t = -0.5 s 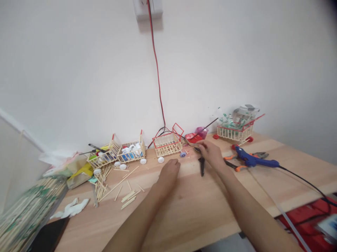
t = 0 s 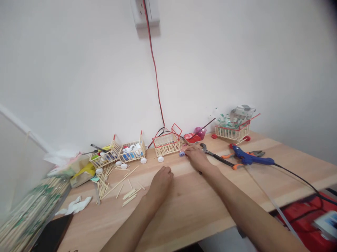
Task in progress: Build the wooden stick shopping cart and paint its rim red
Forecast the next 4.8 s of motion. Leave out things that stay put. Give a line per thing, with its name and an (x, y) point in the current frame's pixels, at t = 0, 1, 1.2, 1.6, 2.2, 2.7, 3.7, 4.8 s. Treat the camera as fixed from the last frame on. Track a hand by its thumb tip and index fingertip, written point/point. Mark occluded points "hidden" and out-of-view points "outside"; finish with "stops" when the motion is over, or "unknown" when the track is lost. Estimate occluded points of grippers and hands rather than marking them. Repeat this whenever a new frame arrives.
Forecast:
left hand: (169, 177)/(171, 183) (155, 188)/(158, 193) (156, 189)/(158, 193) (154, 189)/(156, 194) (153, 189)/(156, 195) (152, 190)/(157, 192) (151, 192)/(150, 204) unknown
right hand: (187, 156)/(185, 156) (185, 154)/(188, 149) (185, 154)/(188, 149) (187, 155)/(189, 150) (191, 164)/(190, 165) (182, 170)/(184, 169) (183, 179)/(188, 190) (215, 206)/(218, 218)

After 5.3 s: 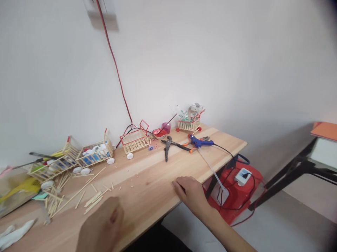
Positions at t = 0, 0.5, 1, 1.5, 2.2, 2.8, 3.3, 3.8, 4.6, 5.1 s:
left hand: (118, 208)/(114, 224) (97, 206)/(99, 206) (89, 208)/(95, 213) (40, 214)/(51, 206) (99, 205)/(105, 199) (96, 197)/(104, 191) (62, 207)/(74, 201) (63, 204)/(70, 204) (62, 205)/(70, 205) (61, 206)/(69, 205)

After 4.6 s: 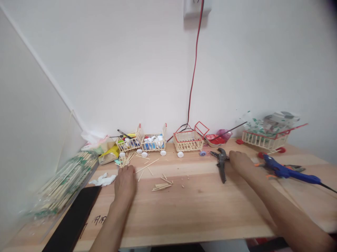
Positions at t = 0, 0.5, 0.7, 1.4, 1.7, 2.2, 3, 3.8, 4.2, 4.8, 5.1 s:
dark metal cutting pliers: (222, 159) (221, 159) (221, 159) (220, 159) (226, 159) (209, 173) (189, 177) (237, 147) (201, 157) stops
long wooden stick: (148, 165) (148, 165) (148, 165) (148, 165) (148, 165) (148, 165) (148, 165) (148, 165) (150, 159) (181, 169) (180, 170)
left hand: (131, 173)/(134, 175) (130, 173)/(134, 174) (130, 173)/(134, 174) (131, 173)/(134, 174) (132, 170)/(135, 171) (155, 172)/(158, 171) (173, 191)/(179, 212) (142, 168)/(145, 168) (141, 167)/(146, 165) (171, 173)/(175, 172) (172, 174)/(174, 173)
right hand: (233, 157)/(231, 160) (232, 158)/(231, 160) (232, 158)/(231, 160) (234, 160)/(230, 160) (241, 161)/(238, 162) (217, 178)/(217, 178) (198, 205)/(175, 188) (225, 152)/(213, 148) (195, 166)/(188, 163) (192, 165)/(192, 162) (191, 166)/(192, 163)

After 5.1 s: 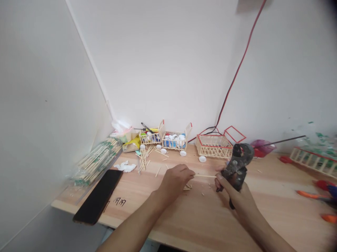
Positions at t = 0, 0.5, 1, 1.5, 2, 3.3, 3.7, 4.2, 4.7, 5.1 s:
dark metal cutting pliers: (236, 168) (236, 167) (243, 167) (251, 165) (246, 166) (218, 175) (230, 169) (231, 172) (224, 171) (221, 176)
long wooden stick: (203, 176) (203, 174) (198, 166) (203, 162) (203, 164) (206, 160) (208, 160) (205, 161) (204, 162) (208, 158)
medium wooden stick: (162, 153) (162, 153) hidden hidden hidden (197, 172) stops
left hand: (192, 177)/(195, 177) (190, 174)/(192, 176) (170, 158)/(175, 155) (163, 161)/(167, 157) (161, 158)/(166, 157) (195, 162)/(197, 163) (199, 161)/(201, 159) (199, 163)/(201, 162) (199, 163)/(199, 163) (204, 165)/(202, 167)
right hand: (217, 174)/(217, 171) (218, 173)/(218, 171) (222, 172)/(222, 170) (228, 171)/(227, 166) (227, 172)/(225, 167) (207, 183)/(206, 184) (215, 177)/(213, 183) (212, 177)/(212, 184) (209, 179)/(208, 183) (210, 183)/(207, 181)

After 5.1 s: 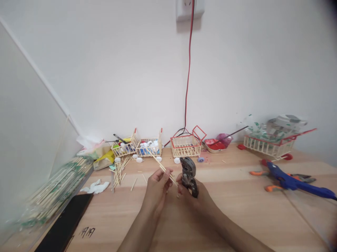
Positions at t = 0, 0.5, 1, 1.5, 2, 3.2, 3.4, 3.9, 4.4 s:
dark metal cutting pliers: (189, 176) (191, 172) (189, 173) (190, 173) (190, 173) (195, 169) (194, 170) stops
long wooden stick: (162, 167) (164, 167) (166, 165) (166, 166) (167, 169) (170, 161) stops
medium wooden stick: (168, 176) (171, 178) (166, 177) (162, 176) (165, 179) (162, 171) (165, 168) stops
left hand: (171, 170)/(172, 172) (173, 170)/(173, 172) (175, 170)/(174, 176) (167, 169)/(172, 173) (171, 172)/(175, 174) (158, 169)/(160, 168) (156, 181)/(160, 182) (161, 189)/(162, 191) (157, 189)/(160, 189)
right hand: (179, 186)/(178, 184) (179, 184)/(178, 182) (177, 185)/(179, 181) (176, 184)/(179, 181) (177, 185)/(179, 182) (182, 180)/(184, 176) stops

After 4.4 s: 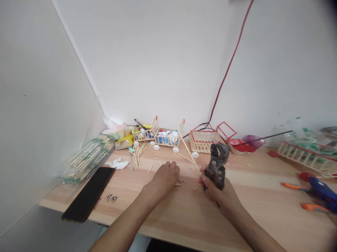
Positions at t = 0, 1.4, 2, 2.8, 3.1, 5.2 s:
long wooden stick: (190, 153) (191, 150) (188, 156) (188, 160) (188, 160) hidden
short wooden stick piece: hidden (197, 166) (195, 170) (195, 175) (195, 174) hidden
left hand: (173, 176)/(175, 177) (204, 167)/(197, 169) (202, 169)/(197, 173) (201, 172)/(193, 175) (200, 172)/(193, 174) (183, 177)/(185, 181)

